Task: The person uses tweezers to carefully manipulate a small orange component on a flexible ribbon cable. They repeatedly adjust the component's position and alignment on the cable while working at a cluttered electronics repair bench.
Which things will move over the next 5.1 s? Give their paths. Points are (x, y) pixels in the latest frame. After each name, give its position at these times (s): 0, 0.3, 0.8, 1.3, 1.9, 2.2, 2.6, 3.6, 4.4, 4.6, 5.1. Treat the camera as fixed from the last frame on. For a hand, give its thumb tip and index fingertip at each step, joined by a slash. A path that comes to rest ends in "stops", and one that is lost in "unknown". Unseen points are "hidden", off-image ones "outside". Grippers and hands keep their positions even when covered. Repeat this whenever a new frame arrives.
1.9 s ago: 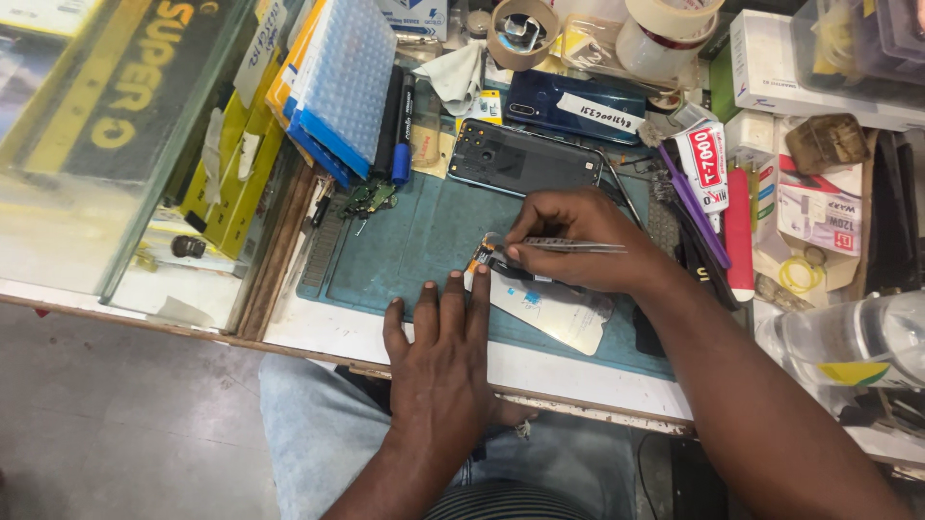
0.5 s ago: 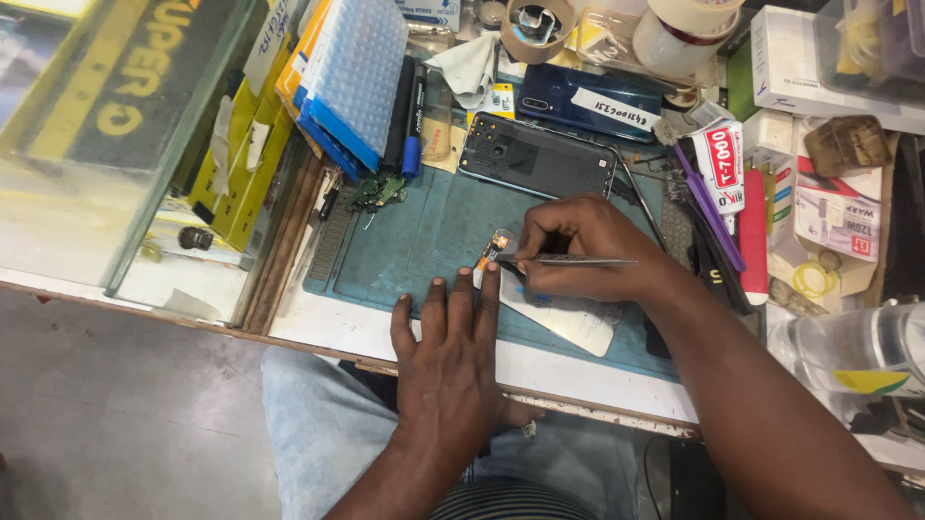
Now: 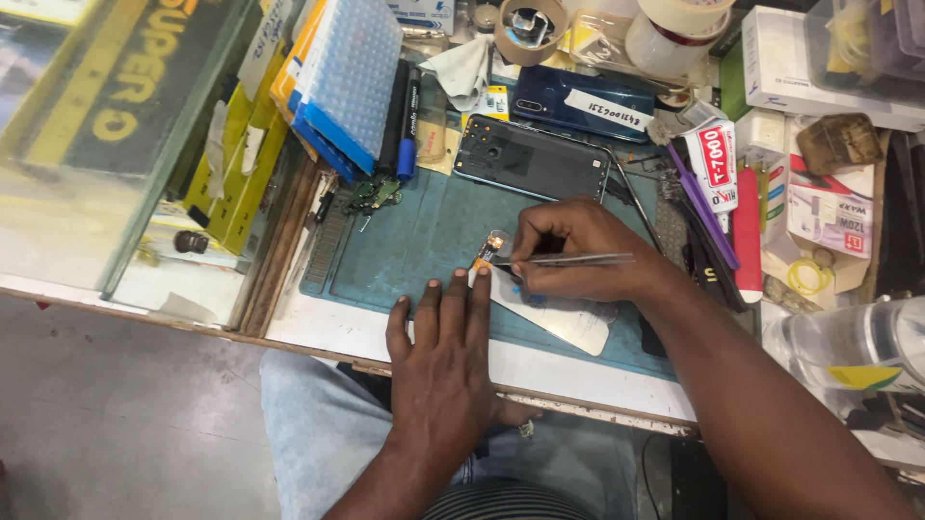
left hand: (539, 405)/(475, 271) (532, 398)/(475, 272) (532, 391)/(473, 270) (532, 416)/(475, 271) (537, 417)/(474, 270) (538, 393)/(472, 272) (528, 378)/(472, 274) (529, 399)/(475, 274) (536, 402)/(478, 273) (529, 378)/(475, 273) (533, 378)/(476, 278)

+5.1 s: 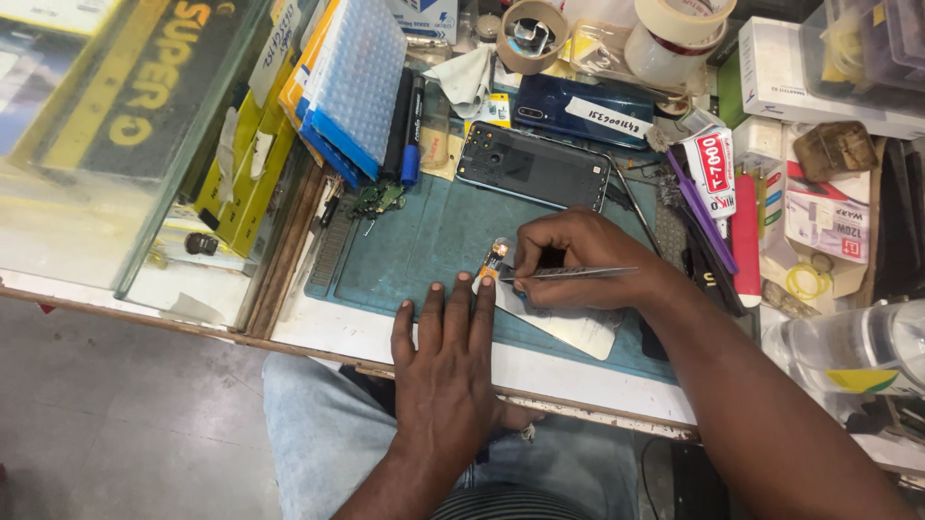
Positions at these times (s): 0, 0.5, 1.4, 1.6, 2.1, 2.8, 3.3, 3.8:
metal tweezers: (569, 273) (581, 255) hidden hidden hidden hidden hidden hidden
left hand: (534, 382)/(477, 282) (537, 405)/(475, 278) (527, 410)/(468, 273) (531, 404)/(469, 272) (537, 406)/(476, 273) (535, 409)/(471, 274) (533, 407)/(469, 276) (526, 410)/(466, 272)
right hand: (521, 294)/(530, 283) (522, 261)/(536, 254) outside outside outside outside outside outside

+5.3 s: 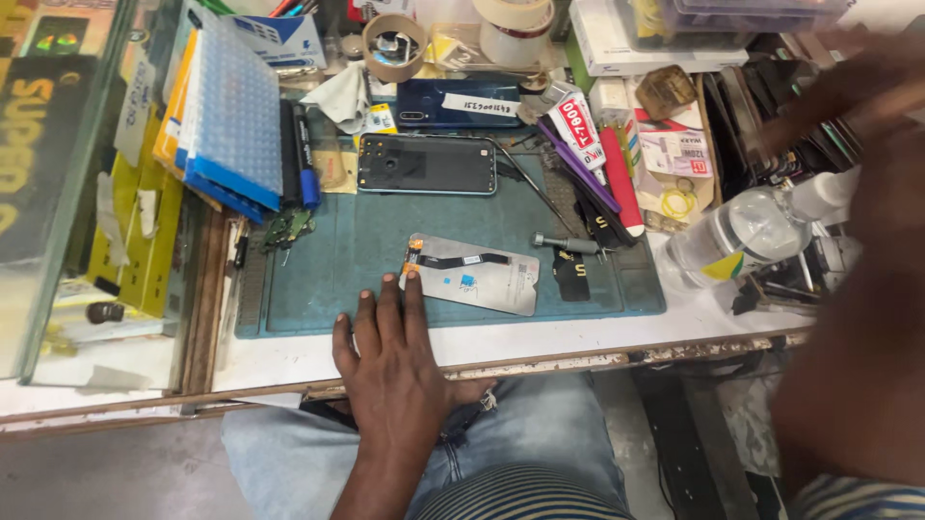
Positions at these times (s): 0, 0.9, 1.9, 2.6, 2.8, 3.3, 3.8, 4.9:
left hand: (493, 383)/(405, 275) (503, 399)/(411, 282) (500, 395)/(404, 284) (501, 399)/(405, 281) (502, 399)/(403, 283) (499, 386)/(401, 283) (484, 370)/(400, 287) (503, 397)/(414, 279)

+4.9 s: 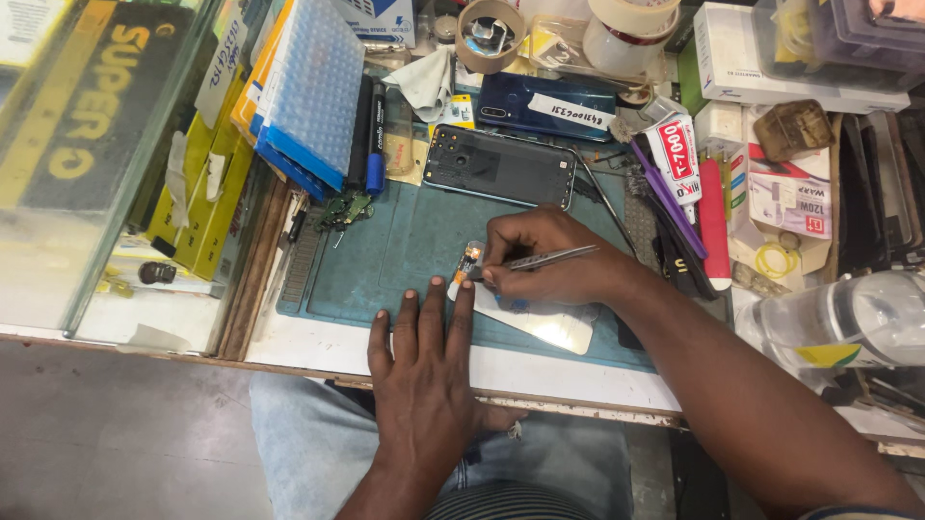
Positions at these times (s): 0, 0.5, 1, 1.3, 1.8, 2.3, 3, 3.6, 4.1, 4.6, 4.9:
metal tweezers: (535, 260) (537, 258) (542, 257) (540, 248) (544, 240) (570, 208) (558, 210) (558, 226) stops
right hand: (488, 279)/(496, 275) (490, 280)/(498, 274) (496, 281)/(504, 273) (491, 267)/(497, 262) (496, 254)/(509, 251) (517, 204)/(518, 227) (539, 204)/(524, 178) (524, 249)/(518, 238) (524, 252)/(504, 237) (516, 255)/(514, 245) (513, 256)/(518, 250)

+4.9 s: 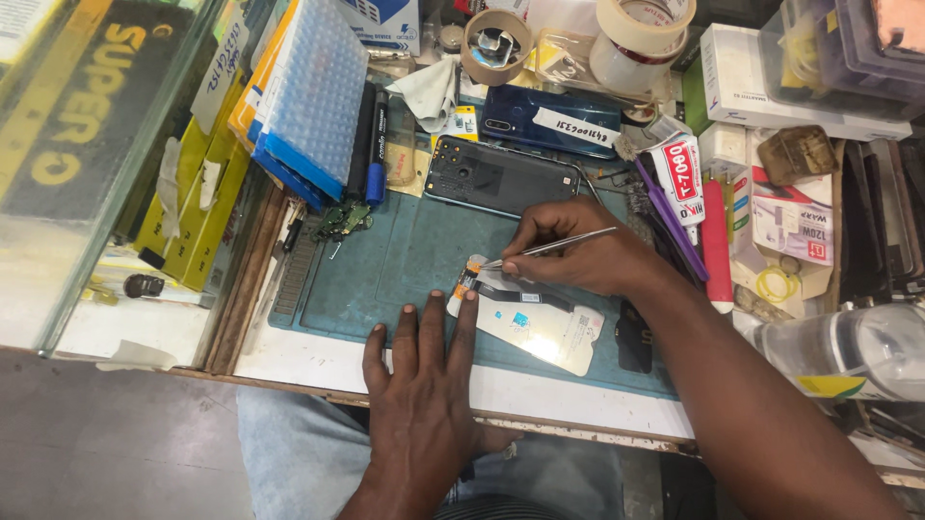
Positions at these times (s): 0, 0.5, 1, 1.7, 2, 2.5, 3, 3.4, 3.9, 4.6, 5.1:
metal tweezers: (552, 246) (554, 253) (551, 252) (548, 253) (549, 252) (548, 252) (547, 252) (549, 249) (553, 265) (544, 265) (568, 247)

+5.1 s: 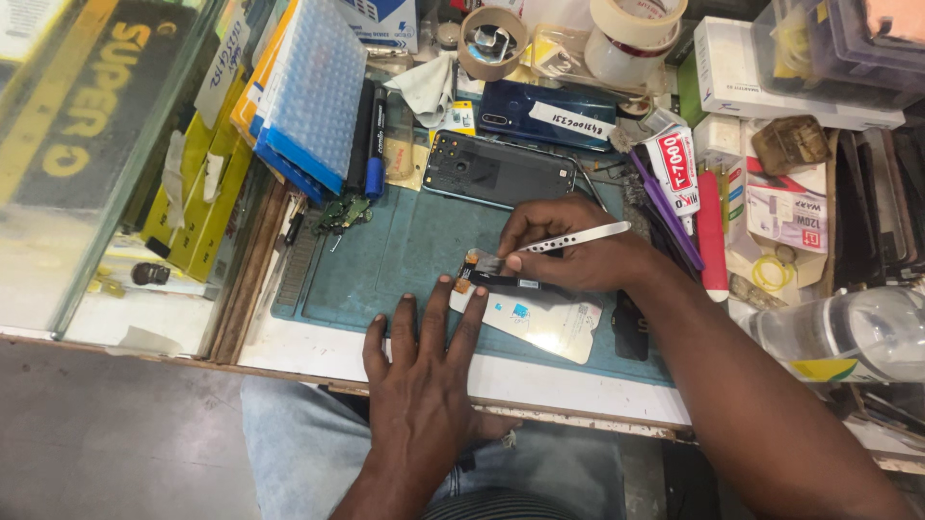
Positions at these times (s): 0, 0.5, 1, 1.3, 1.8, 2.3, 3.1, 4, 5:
metal tweezers: (567, 240) (563, 243) (570, 236) (549, 262) (553, 266) (545, 270) (541, 271) (535, 270) (535, 286)
right hand: (512, 266)/(511, 257) (511, 284)/(505, 261) (515, 245)/(509, 236) (499, 275)/(499, 259) (505, 283)/(502, 268) (501, 291)/(513, 281) (495, 287)/(512, 278) (491, 288)/(507, 282) (491, 302)/(499, 289)

